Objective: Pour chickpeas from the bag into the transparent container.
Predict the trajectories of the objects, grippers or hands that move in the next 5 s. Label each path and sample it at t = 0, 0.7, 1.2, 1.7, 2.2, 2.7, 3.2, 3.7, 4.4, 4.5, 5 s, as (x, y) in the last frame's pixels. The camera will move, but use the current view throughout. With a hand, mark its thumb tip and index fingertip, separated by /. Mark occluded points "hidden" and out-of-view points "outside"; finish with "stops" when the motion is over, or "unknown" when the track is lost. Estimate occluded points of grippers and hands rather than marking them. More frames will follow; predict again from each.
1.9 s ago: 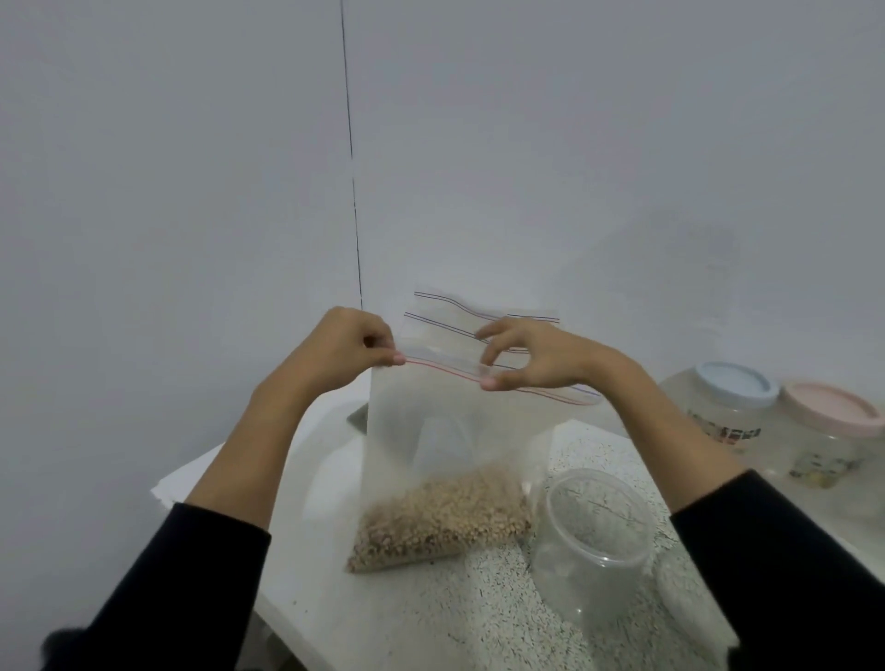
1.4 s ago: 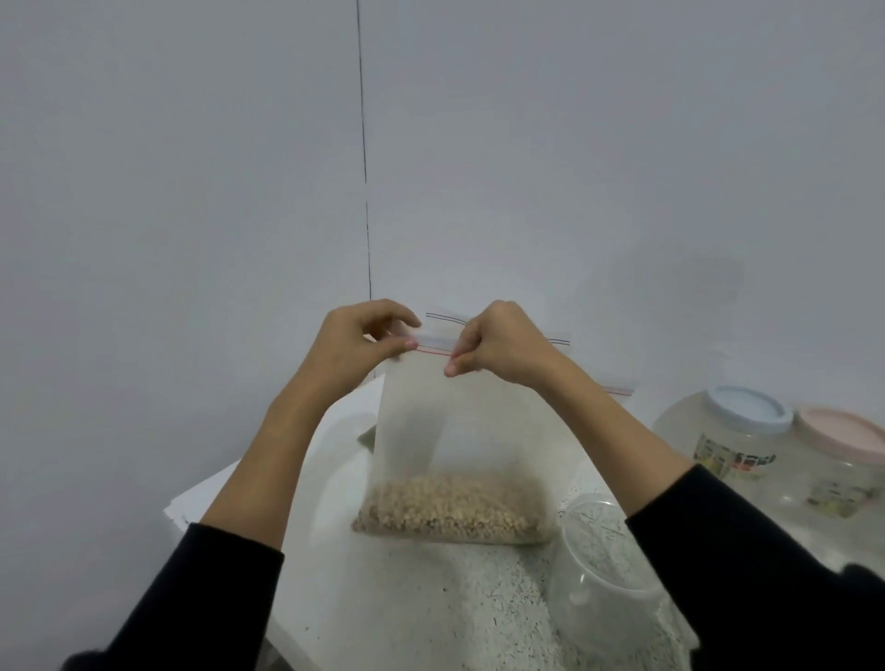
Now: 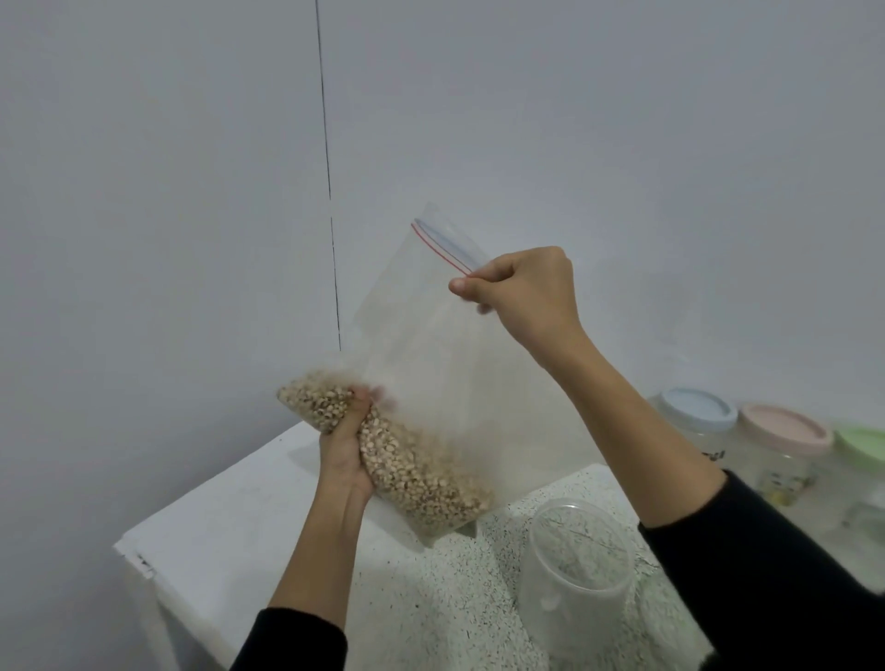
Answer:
clear zip bag of chickpeas with red seal: (445, 387) (458, 388) (467, 388) (470, 394) (480, 401) (484, 399) (497, 392) stops
left hand: (370, 390)/(379, 389) (378, 370)/(376, 372) (390, 355)/(390, 357) (397, 340)/(397, 344) (417, 342)/(409, 343) (433, 334)/(423, 336) (440, 321)/(437, 322) (446, 323)/(441, 324) (459, 318)/(445, 318) (460, 319)/(449, 320) (457, 321)/(442, 321)
right hand: (450, 280)/(462, 288) (510, 309)/(523, 318) (541, 317)/(553, 323) (559, 335)/(570, 335) (575, 349)/(582, 348) (587, 352)/(593, 350) (597, 352)/(610, 350) (601, 359)/(611, 356) (611, 363)/(615, 362) (613, 367)/(615, 367) (607, 381)/(601, 381)

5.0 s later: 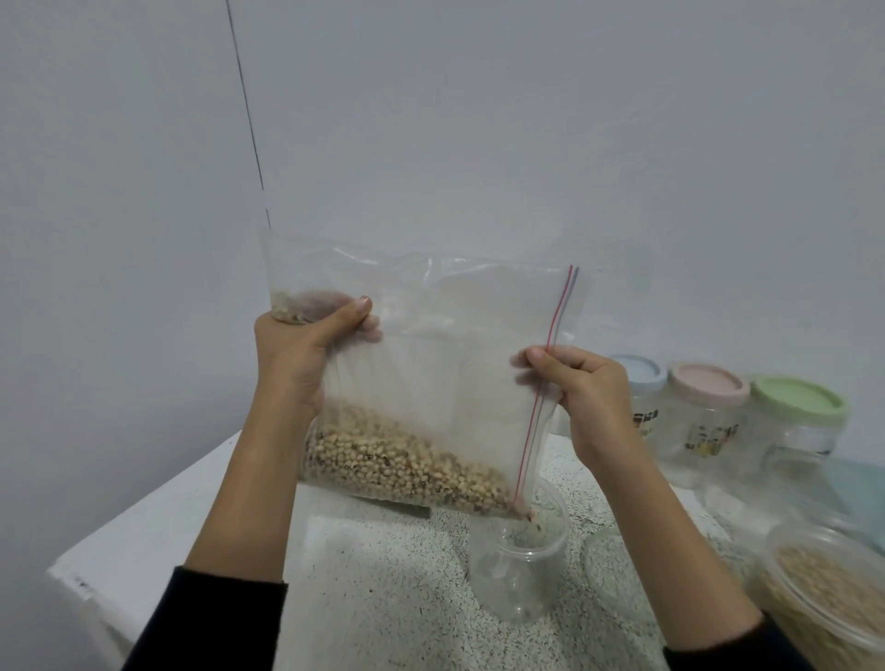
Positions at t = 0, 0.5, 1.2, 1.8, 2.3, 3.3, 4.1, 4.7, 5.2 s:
clear zip bag of chickpeas with red seal: (423, 376) (416, 369) (416, 365) (399, 356) (396, 356) (399, 359) (409, 360) (408, 357) (398, 350)
left hand: (371, 305)/(358, 306) (366, 297)/(354, 300) (367, 298)/(354, 300) (348, 283)/(340, 289) (346, 287)/(333, 289) (347, 286)/(333, 289) (361, 286)/(351, 290) (364, 286)/(354, 290) (352, 280)/(337, 281)
right hand: (529, 352)/(522, 353) (523, 346)/(517, 349) (523, 349)/(517, 350) (507, 336)/(501, 337) (505, 337)/(499, 339) (508, 341)/(502, 343) (518, 344)/(511, 344) (513, 339)/(509, 338) (505, 334)/(498, 334)

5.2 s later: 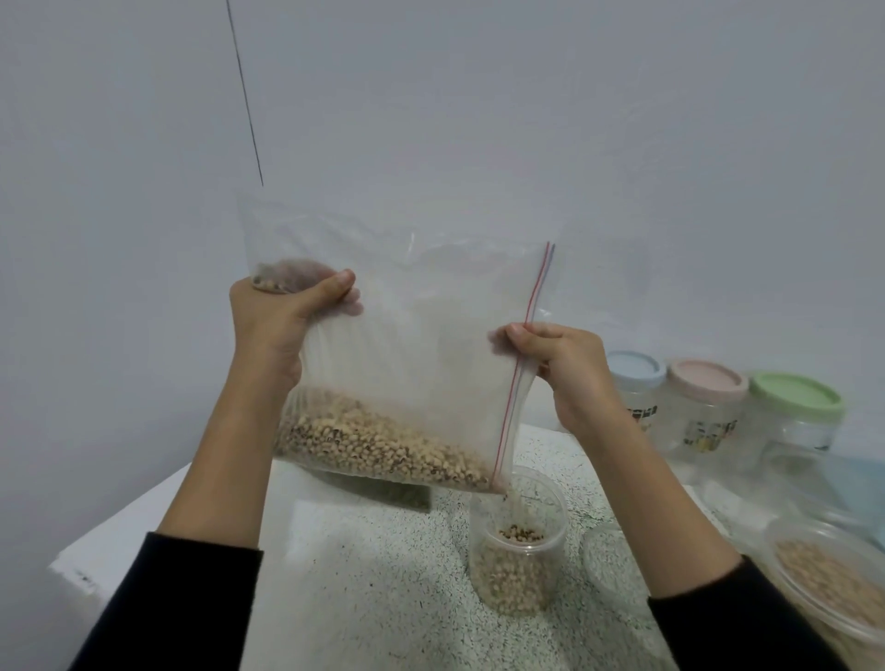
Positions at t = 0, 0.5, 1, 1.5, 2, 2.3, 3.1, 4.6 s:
clear zip bag of chickpeas with red seal: (398, 346) (401, 350) (417, 352) (417, 348) (413, 350) (408, 352) (407, 350) (409, 363)
left hand: (352, 276)/(338, 277) (358, 276)/(344, 278) (370, 278)/(357, 279) (373, 279)/(359, 281) (367, 279)/(351, 280) (369, 279)/(353, 280) (366, 275)/(350, 277) (373, 285)/(357, 286)
right hand: (505, 330)/(499, 330) (513, 338)/(508, 339) (526, 336)/(518, 337) (524, 337)/(519, 336) (522, 336)/(516, 336) (518, 339)/(512, 340) (521, 341)/(514, 341) (519, 356)/(510, 358)

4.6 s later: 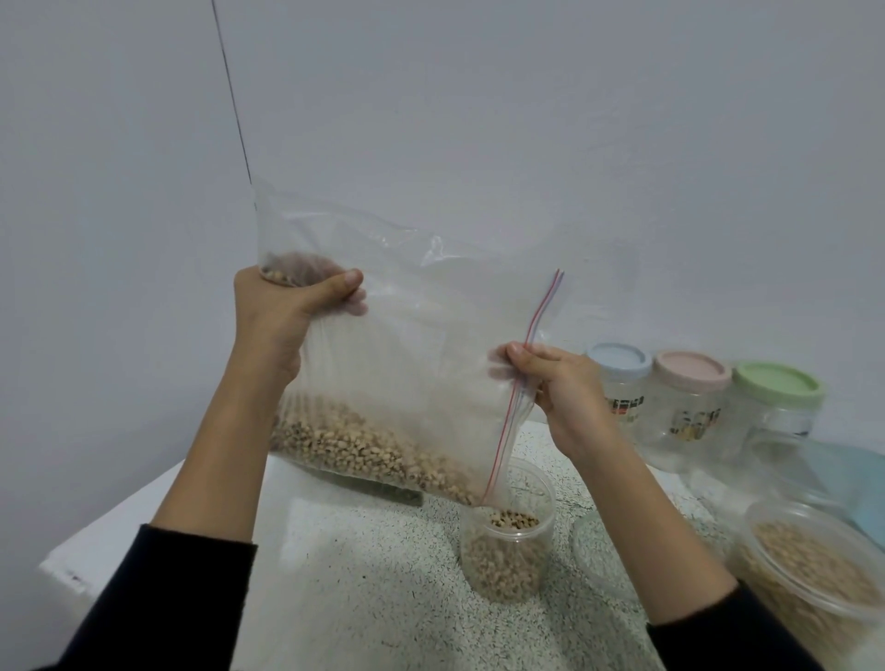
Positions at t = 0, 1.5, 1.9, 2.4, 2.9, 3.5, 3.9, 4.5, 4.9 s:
clear zip bag of chickpeas with red seal: (397, 354) (410, 339) (414, 342) (421, 350) (416, 356) (416, 359) (420, 373) (413, 374) (410, 377)
left hand: (359, 277)/(344, 278) (371, 266)/(357, 266) (374, 270)/(362, 270) (380, 278)/(370, 281) (378, 282)/(367, 286) (369, 286)/(358, 287) (380, 294)/(375, 294) (341, 276)/(349, 290) (387, 285)/(384, 288)
right hand: (506, 346)/(497, 349) (513, 327)/(505, 327) (521, 331)/(514, 332) (526, 343)/(520, 343) (522, 349)/(515, 350) (557, 308)/(571, 317) (500, 300)/(506, 302) (504, 292)/(509, 295) (441, 298)/(447, 291)

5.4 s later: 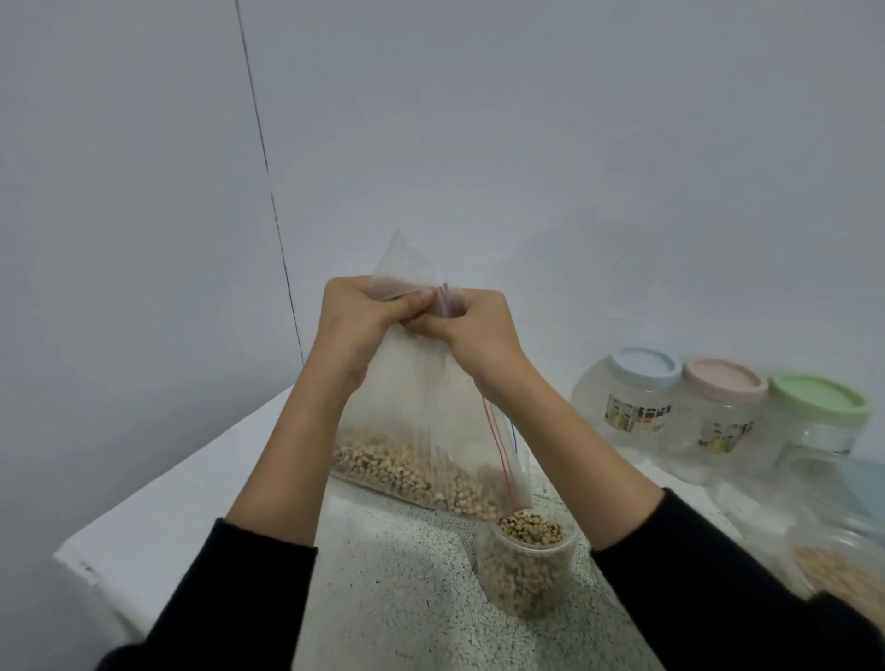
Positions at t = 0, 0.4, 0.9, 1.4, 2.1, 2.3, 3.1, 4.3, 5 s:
clear zip bag of chickpeas with red seal: (423, 393) (417, 394) (423, 392) (433, 386) (437, 352) (440, 348) (440, 342) (445, 340) (451, 336)
left hand: (434, 295)/(429, 292) (302, 335)/(321, 335) (345, 447)/(381, 410) (366, 417)/(383, 408) (337, 400)/(364, 400) (324, 395)/(357, 398) (324, 388)/(337, 382) (325, 382)/(342, 382) (349, 380)/(355, 375)
right hand: (401, 325)/(415, 327) (409, 315)/(421, 314) (417, 311)/(427, 307) (447, 335)/(465, 314) (553, 306)/(568, 314) (564, 302)/(571, 313) (576, 297)/(584, 302) (577, 323)/(576, 331) (587, 321)/(586, 333)

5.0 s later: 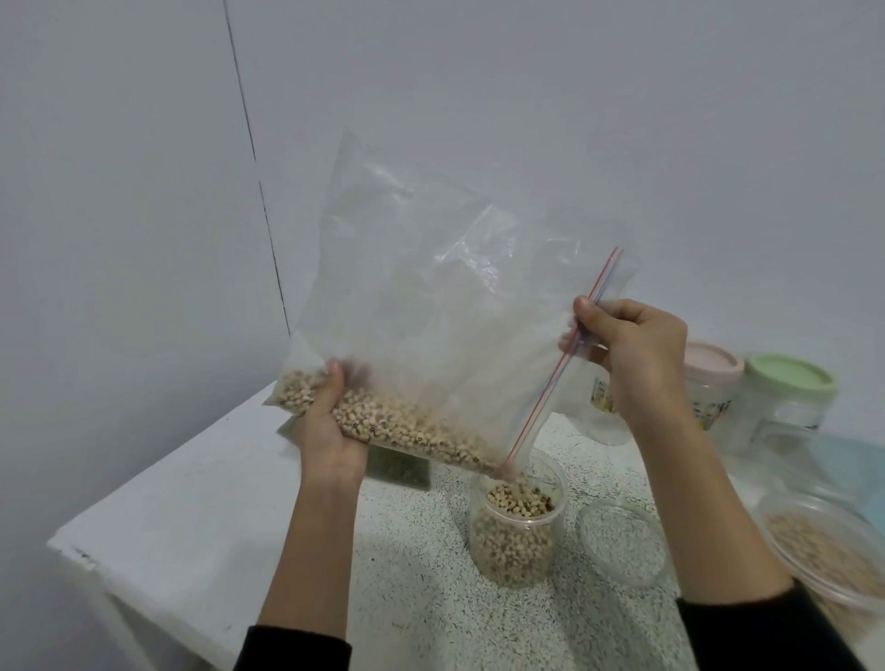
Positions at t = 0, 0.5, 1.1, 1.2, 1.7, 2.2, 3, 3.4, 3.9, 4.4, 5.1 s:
clear zip bag of chickpeas with red seal: (444, 318) (446, 321) (447, 318) (445, 318) (443, 314) (444, 313) (456, 320) (453, 327) (461, 332) (465, 351) (466, 362)
left hand: (344, 363)/(350, 358) (345, 359)/(345, 359) (329, 352)/(341, 357) (329, 351)/(341, 358) (321, 346)/(330, 351) (325, 348)/(330, 353) (342, 357)/(343, 356) (328, 349)/(341, 357) (338, 345)/(339, 348) (314, 358)/(337, 358) (339, 349)/(339, 348)
right hand: (574, 302)/(573, 314) (577, 302)/(577, 315) (583, 307)/(583, 319) (581, 308)/(582, 319) (577, 306)/(577, 319) (578, 305)/(579, 317) (588, 303)/(592, 314) (584, 310)/(586, 321) (605, 310)/(607, 319) (586, 317)/(592, 327) (580, 317)/(585, 327)

